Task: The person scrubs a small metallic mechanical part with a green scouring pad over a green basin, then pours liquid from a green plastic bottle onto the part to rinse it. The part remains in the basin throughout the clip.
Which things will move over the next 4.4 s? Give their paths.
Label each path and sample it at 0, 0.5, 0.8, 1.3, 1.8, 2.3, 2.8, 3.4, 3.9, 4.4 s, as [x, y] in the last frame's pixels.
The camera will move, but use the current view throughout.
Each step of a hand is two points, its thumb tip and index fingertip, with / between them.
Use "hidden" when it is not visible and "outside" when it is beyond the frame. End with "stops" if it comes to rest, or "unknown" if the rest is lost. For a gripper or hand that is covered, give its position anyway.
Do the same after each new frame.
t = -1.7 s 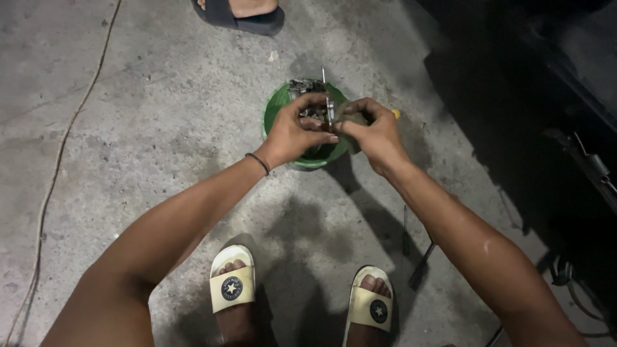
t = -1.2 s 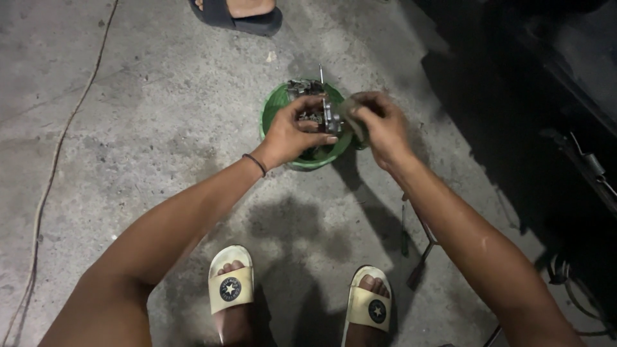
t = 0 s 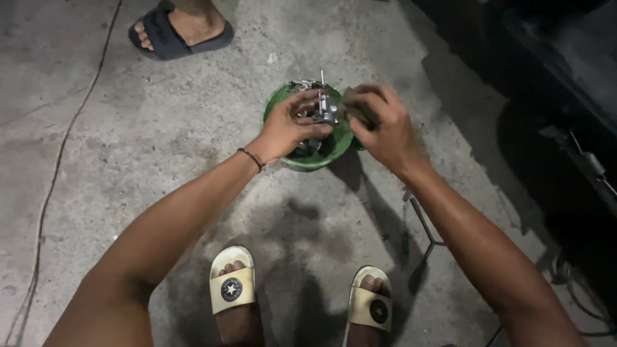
small silver metal carburetor part: [326, 110] [327, 112] [332, 115] [331, 117] [329, 120] [328, 118] [328, 112] [323, 118] [326, 121] [329, 124]
green scouring pad: [356, 112] [351, 112] [360, 109] [355, 111] [351, 100] [343, 111] [351, 112] [340, 110] [337, 106] [346, 102]
left hand: [330, 130]/[319, 87] [332, 137]/[326, 94] [334, 141]/[328, 97] [330, 120]/[328, 93] [329, 133]/[323, 95] [332, 137]/[324, 94] [332, 135]/[325, 90] [327, 117]/[322, 101] [321, 117]/[322, 105] [328, 124]/[326, 110]
right hand: [349, 112]/[350, 99] [343, 114]/[347, 104] [352, 107]/[354, 95] [344, 110]/[346, 98] [346, 100]/[351, 88] [338, 115]/[340, 103] [349, 108]/[349, 96] [335, 115]/[336, 103] [335, 111]/[336, 99] [344, 105]/[343, 90]

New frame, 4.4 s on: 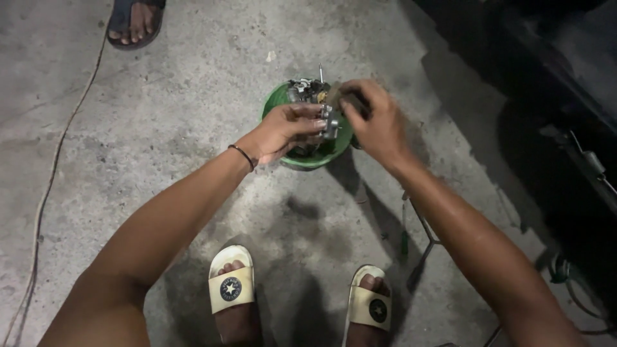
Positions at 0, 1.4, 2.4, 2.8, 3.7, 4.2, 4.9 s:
small silver metal carburetor part: [328, 122] [324, 111] [319, 106] [319, 108] [306, 110] [303, 111] [312, 106]
green scouring pad: [345, 100] [346, 110] [344, 129] [342, 124] [324, 107] [323, 108] [337, 101]
left hand: [327, 123]/[325, 108] [322, 112]/[322, 86] [331, 123]/[318, 82] [332, 125]/[320, 85] [326, 122]/[318, 93] [323, 125]/[312, 95] [326, 119]/[318, 92]
right hand: [343, 103]/[342, 89] [347, 103]/[349, 91] [344, 119]/[346, 113] [343, 119]/[344, 111] [323, 111]/[325, 94] [323, 119]/[317, 93] [342, 105]/[338, 81]

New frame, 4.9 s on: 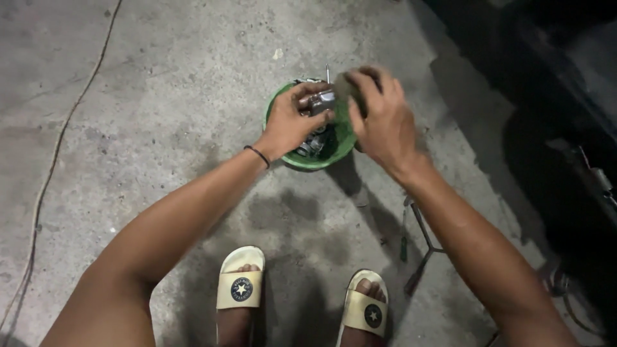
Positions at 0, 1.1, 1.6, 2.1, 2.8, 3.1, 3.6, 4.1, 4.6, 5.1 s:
small silver metal carburetor part: [321, 100] [319, 88] [317, 89] [321, 78] [328, 78] [325, 82] [331, 103] [323, 94] stops
green scouring pad: [347, 96] [346, 117] [344, 113] [355, 100] [339, 110] [363, 90] [361, 89] [330, 113] [324, 123] [328, 118]
left hand: [334, 115]/[328, 86] [333, 95]/[323, 72] [326, 97]/[322, 75] [321, 71]/[314, 55] [325, 72]/[315, 63] [329, 76]/[316, 61] [336, 90]/[320, 85] [332, 82]/[321, 82] [327, 77]/[315, 81] [328, 76]/[316, 80]
right hand: [352, 101]/[350, 76] [349, 106]/[346, 98] [354, 106]/[349, 100] [370, 87]/[364, 79] [346, 102]/[342, 96] [368, 86]/[364, 78] [362, 87]/[362, 74] [331, 136]/[327, 113] [325, 139]/[321, 119] [325, 133]/[326, 109]

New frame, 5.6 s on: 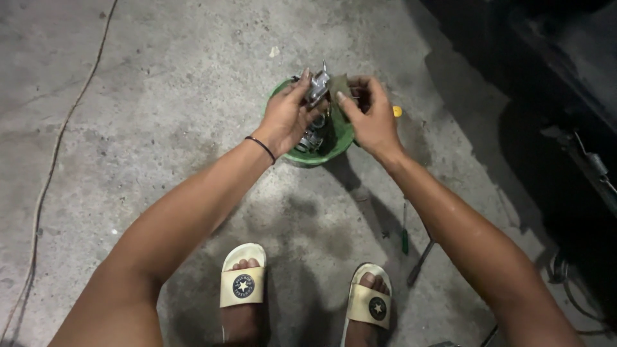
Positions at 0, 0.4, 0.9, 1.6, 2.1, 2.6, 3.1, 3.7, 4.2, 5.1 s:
small silver metal carburetor part: [317, 89] [318, 103] [318, 106] [312, 103] [315, 108] [320, 111] [324, 113] [315, 106] stops
green scouring pad: [341, 99] [336, 86] [336, 99] [328, 113] [330, 96] [334, 105] [349, 100] [330, 101] [334, 115] [336, 88]
left hand: [310, 69]/[314, 80] [314, 78]/[322, 89] [312, 83]/[322, 96] [317, 85]/[319, 92] [317, 84]/[316, 93] [326, 88]/[329, 99] [335, 94]/[332, 101] [312, 81]/[318, 98] [323, 99]/[316, 91] [310, 83]/[316, 92]
right hand: [337, 94]/[348, 82] [335, 86]/[343, 74] [336, 112]/[334, 98] [321, 130]/[326, 95] [328, 124]/[329, 69] [340, 105]/[331, 88] [344, 100]/[353, 106] [337, 112]/[327, 89] [333, 103]/[333, 109] [337, 99]/[338, 72]

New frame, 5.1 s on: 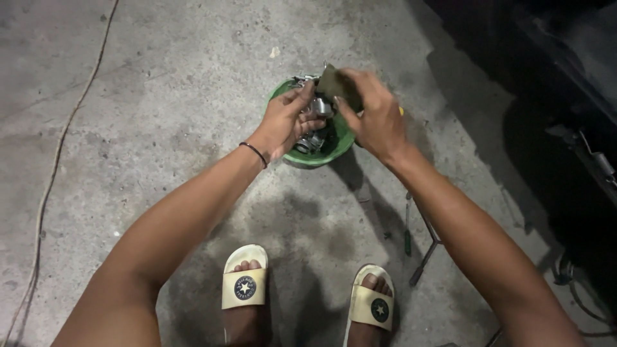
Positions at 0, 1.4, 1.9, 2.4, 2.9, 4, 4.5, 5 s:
green scouring pad: [337, 88] [335, 97] [345, 99] [342, 103] [336, 103] [346, 109] [338, 101] [337, 113]
left hand: [311, 83]/[317, 91] [323, 90]/[323, 99] [324, 95]/[324, 94] [324, 86]/[323, 90] [320, 83]/[313, 81] [334, 101]/[326, 98] [320, 84]/[320, 94] [326, 91]/[316, 85]
right hand: [338, 99]/[339, 71] [330, 114]/[326, 93] [334, 97]/[347, 74] [337, 117]/[334, 86] [339, 124]/[343, 90] [338, 100]/[348, 102] [342, 116]/[336, 88] [334, 110]/[335, 110]

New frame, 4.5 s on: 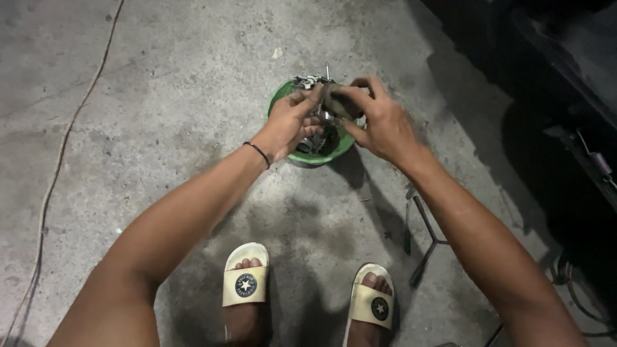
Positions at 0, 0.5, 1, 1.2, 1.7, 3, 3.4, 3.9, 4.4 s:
small silver metal carburetor part: [323, 109] [321, 103] [319, 104] [320, 113] [325, 115] [294, 105] [291, 111] [291, 110] [297, 116]
green scouring pad: [341, 102] [340, 115] [337, 111] [339, 112] [344, 112] [329, 136] stops
green plastic bottle with yellow cap: [380, 127] [380, 127] [380, 127] [380, 127] [380, 127] [380, 127] [373, 121] [389, 123] [350, 121]
left hand: [323, 86]/[323, 96] [329, 92]/[319, 87] [324, 91]/[318, 90] [332, 103]/[326, 100] [338, 98]/[330, 103] [286, 85]/[290, 97] [295, 98]/[293, 102] [303, 114]/[287, 97] [308, 135]/[297, 100]
right hand: [344, 117]/[339, 89] [336, 112]/[337, 112] [350, 131]/[330, 95] [341, 118]/[326, 111] [333, 128]/[350, 106] [411, 113]/[423, 84] [365, 133]/[377, 110] [381, 127]/[394, 101] [361, 144]/[362, 115]

